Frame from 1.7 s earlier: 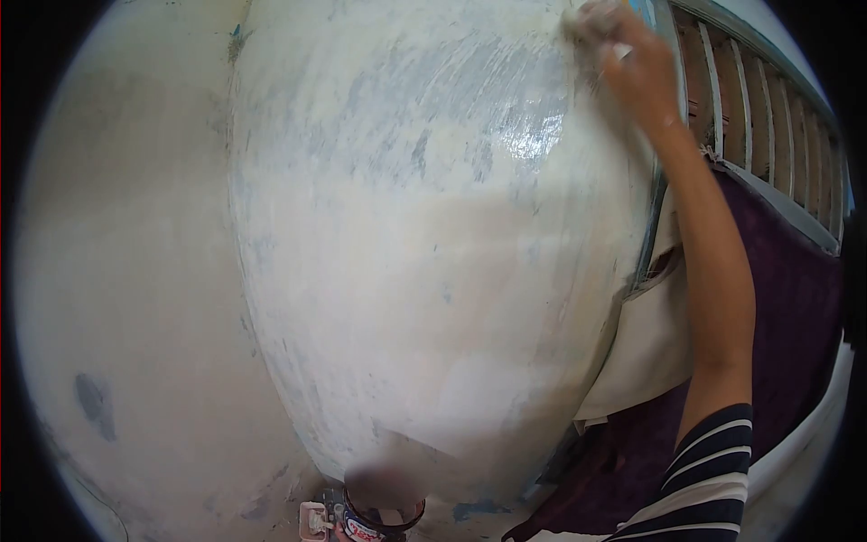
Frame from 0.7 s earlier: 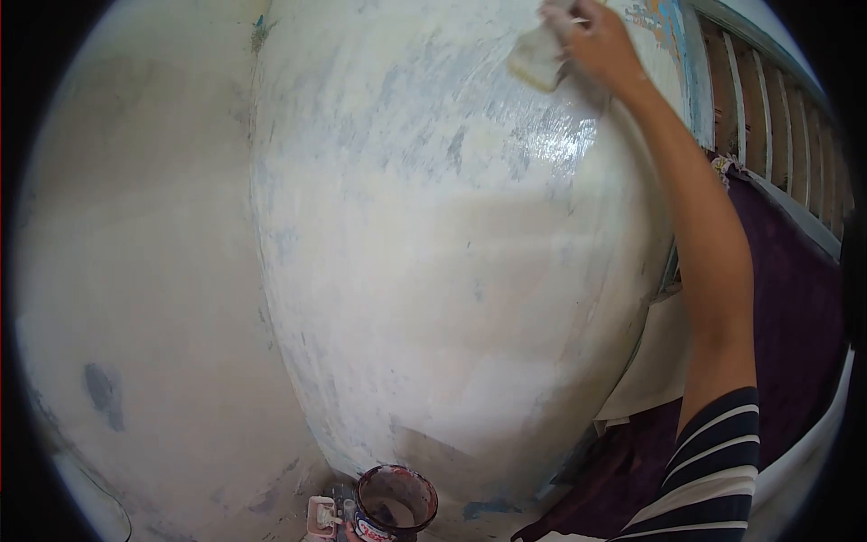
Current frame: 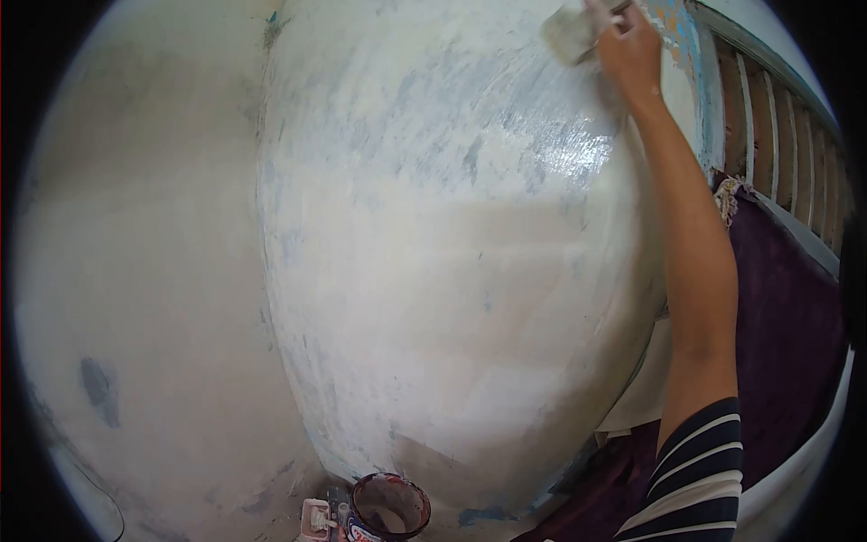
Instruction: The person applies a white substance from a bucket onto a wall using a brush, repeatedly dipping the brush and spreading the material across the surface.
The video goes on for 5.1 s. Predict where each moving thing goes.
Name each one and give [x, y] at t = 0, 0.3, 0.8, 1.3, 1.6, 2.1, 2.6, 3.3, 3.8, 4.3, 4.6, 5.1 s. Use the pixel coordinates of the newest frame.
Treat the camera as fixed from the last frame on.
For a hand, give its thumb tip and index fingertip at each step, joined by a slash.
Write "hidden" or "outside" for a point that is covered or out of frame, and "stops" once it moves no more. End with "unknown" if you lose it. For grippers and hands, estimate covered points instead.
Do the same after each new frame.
white paintbrush: [585, 27] [413, 156] [495, 66] [563, 6] [447, 120] [428, 234] [611, 151] [508, 353] [438, 399] [417, 422] [484, 332] [484, 342]
blue paint bucket: [387, 511] [393, 511] [391, 517] [387, 523] [384, 524] [354, 529] [347, 531] outside stops
left hand: [346, 519]/[372, 508] [345, 516]/[373, 504] [343, 526]/[370, 510] [338, 533]/[366, 519] [329, 530]/[364, 518] [299, 528]/[341, 518] [299, 528]/[335, 518] [290, 540]/[320, 529] stops
right hand: [579, 11]/[578, 9] [434, 150]/[421, 135] [485, 86]/[468, 74] [556, 24]/[546, 14] [442, 105]/[443, 92] [417, 267]/[404, 254] [601, 169]/[597, 154] [497, 366]/[494, 350] [438, 414]/[431, 403] [425, 429]/[416, 420] [476, 355]/[470, 339] [479, 353]/[473, 344]

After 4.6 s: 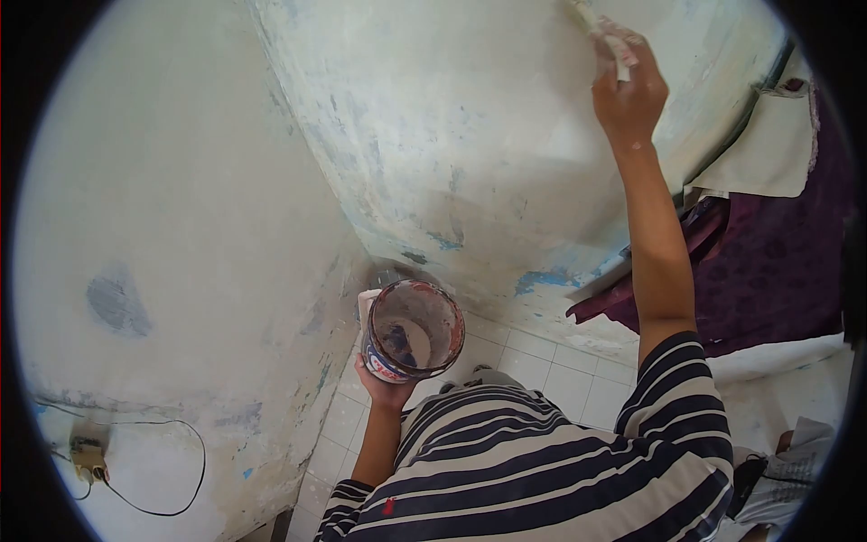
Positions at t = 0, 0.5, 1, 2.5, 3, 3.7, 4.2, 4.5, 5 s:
white paintbrush: [604, 35] [600, 50] [519, 157] [510, 301] [512, 301] [545, 272] [524, 250] [506, 257] [550, 145]
blue paint bucket: [410, 335] [408, 334] [416, 330] [465, 290] [481, 285] [479, 288] [458, 277] [446, 282] [432, 287]
left hand: [362, 350]/[393, 324] [358, 354]/[390, 327] [364, 346]/[395, 320] [380, 276]/[413, 263] [402, 259]/[436, 257] [406, 293]/[444, 277] [405, 307]/[435, 277] [391, 305]/[422, 277] [377, 304]/[410, 281]
right hand: [593, 62]/[588, 40] [593, 62]/[585, 51] [520, 174]/[511, 165] [522, 313]/[514, 304] [511, 302]/[501, 298] [553, 271]/[549, 265] [554, 242]/[549, 237] [539, 251]/[532, 241] [561, 165]/[558, 157]

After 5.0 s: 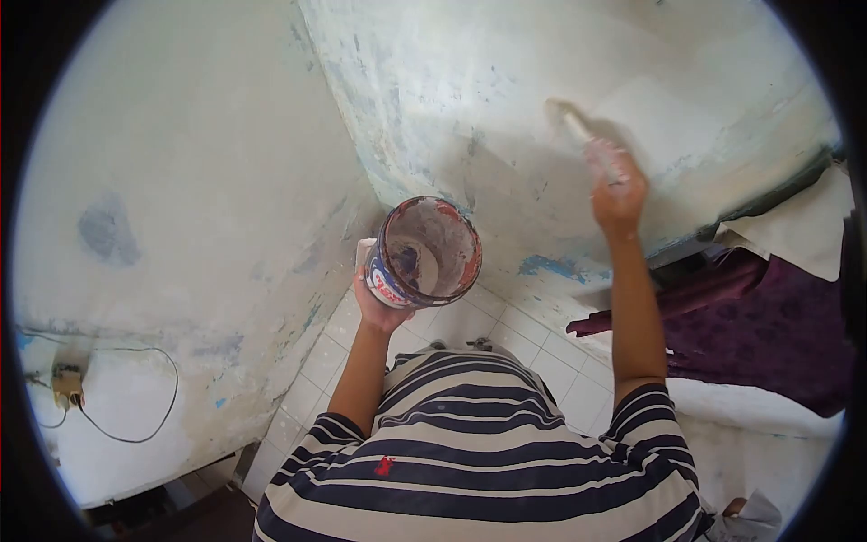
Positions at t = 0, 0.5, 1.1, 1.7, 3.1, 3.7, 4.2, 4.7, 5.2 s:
white paintbrush: [583, 133] [503, 216] [502, 202] [497, 214] [476, 229] [495, 228] [553, 160] [503, 217] [504, 222]
blue paint bucket: [423, 256] [400, 274] [389, 292] [389, 303] [392, 324] [393, 316] [406, 297] [399, 303] [406, 295]
left hand: [361, 263]/[401, 245] [349, 278]/[386, 259] [335, 300]/[368, 279] [343, 307]/[369, 289] [347, 326]/[371, 311] [349, 317]/[374, 303] [357, 299]/[387, 285] [351, 305]/[379, 289] [358, 293]/[387, 278]
right hand: [589, 158]/[588, 148] [500, 234]/[497, 222] [496, 229]/[492, 221] [491, 238]/[488, 227] [474, 237]/[471, 232] [497, 240]/[493, 231] [546, 197]/[542, 186] [506, 230]/[502, 221] [511, 238]/[506, 226]

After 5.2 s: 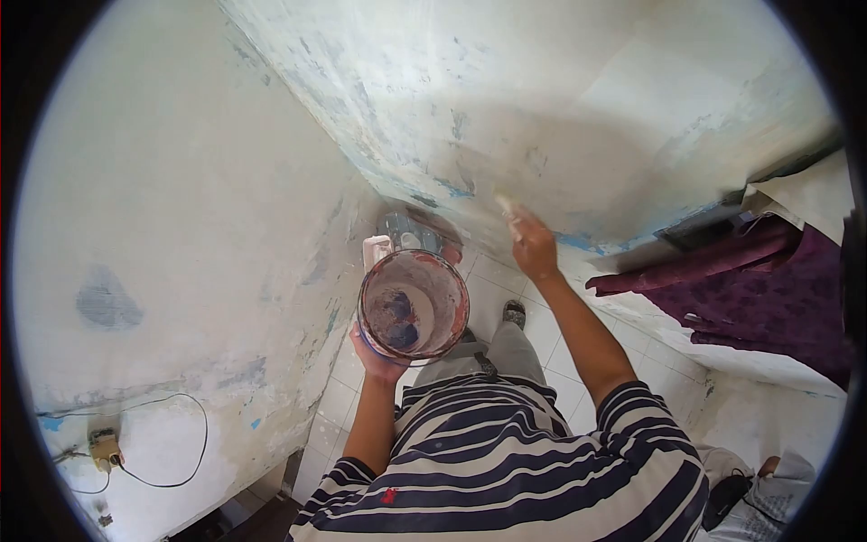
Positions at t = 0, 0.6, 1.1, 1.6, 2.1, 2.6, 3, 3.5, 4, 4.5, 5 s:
white paintbrush: [508, 210] [534, 183] [529, 185] [777, 90] [714, 83] [556, 160] hidden [556, 246] [412, 451] [417, 428] [430, 400]
blue paint bucket: [412, 308] [411, 303] [412, 301] [410, 307] [412, 311] [418, 310] [410, 317] [397, 327] [435, 323] [436, 325] [454, 319]
left hand: [361, 314]/[389, 293] [360, 312]/[390, 288] [358, 306]/[390, 282] [364, 313]/[394, 286] [364, 316]/[396, 290] [363, 320]/[397, 293] [350, 324]/[390, 294] [351, 343]/[365, 307] [335, 314]/[365, 287] [326, 318]/[364, 290] [339, 310]/[375, 283]
right hand: [518, 226]/[511, 214] [542, 202]/[535, 192] [529, 220]/[516, 212] [747, 134]/[755, 106] [723, 105]/[701, 71] [571, 178]/[556, 156] unknown

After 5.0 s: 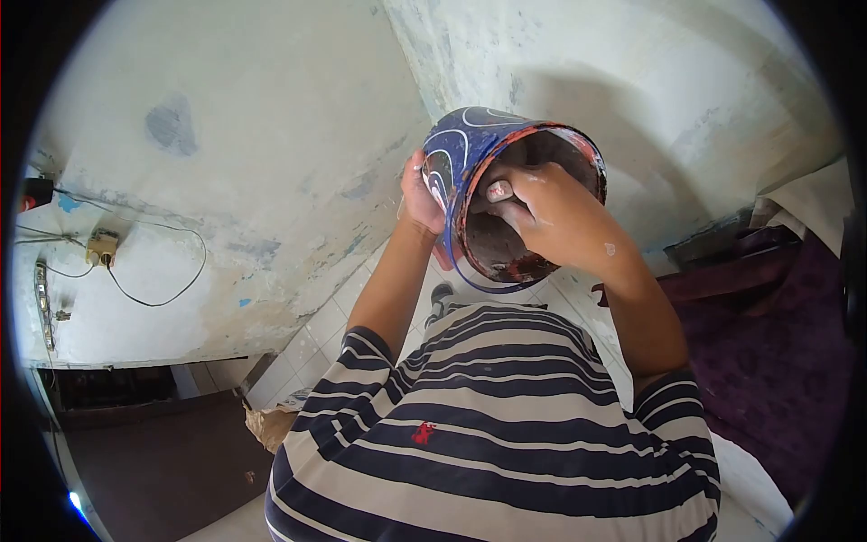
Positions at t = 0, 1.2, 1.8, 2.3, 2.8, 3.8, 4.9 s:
white paintbrush: [499, 191] [723, 53] [646, 64] hidden hidden hidden hidden
blue paint bucket: [509, 194] [541, 148] [534, 155] [529, 156] stops
left hand: [414, 148]/[454, 141] [461, 158]/[516, 148] [457, 164]/[513, 155] [453, 162]/[508, 150] stops
right hand: [499, 200]/[491, 192] [749, 88]/[760, 82] [642, 88]/[631, 70] unknown

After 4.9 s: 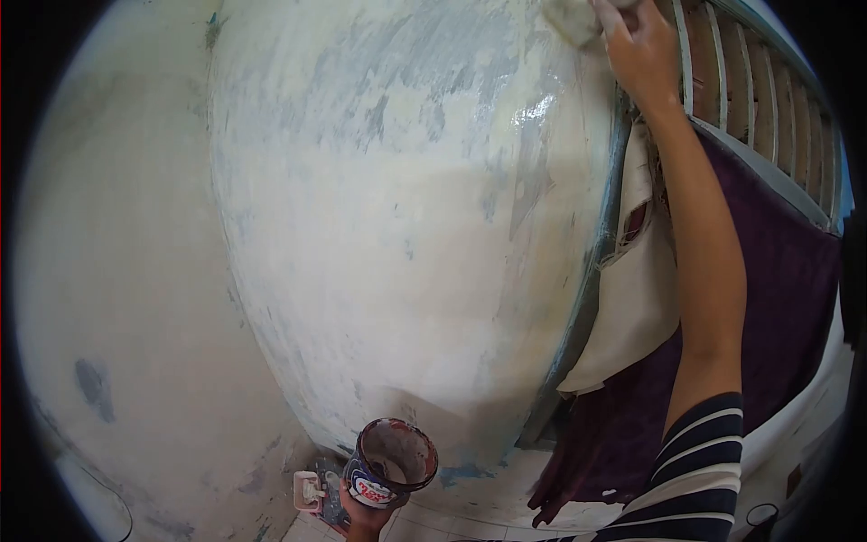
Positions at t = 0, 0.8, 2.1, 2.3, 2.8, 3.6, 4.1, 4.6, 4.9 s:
white paintbrush: [591, 12] [531, 8] [603, 40] [526, 250] [602, 50] [541, 144] [471, 386] [413, 479] [420, 497]
blue paint bucket: [392, 463] [391, 464] [393, 466] [392, 464] [394, 464] [391, 468] [390, 466] [387, 489] [399, 482]
left hand: [338, 479]/[374, 461] [343, 474]/[374, 460] [341, 479]/[376, 462] [340, 478]/[376, 463] [342, 476]/[377, 460] [337, 477]/[376, 464] [336, 474]/[367, 457] [314, 482]/[338, 466] [319, 467]/[346, 453]
right hand: [591, 18]/[589, 5] [546, 34]/[541, 17] [604, 58]/[602, 43] [533, 258]/[518, 252] [601, 67]/[602, 60] [549, 168]/[538, 153] [469, 403]/[472, 396] [433, 488]/[431, 482] [432, 495]/[417, 493]

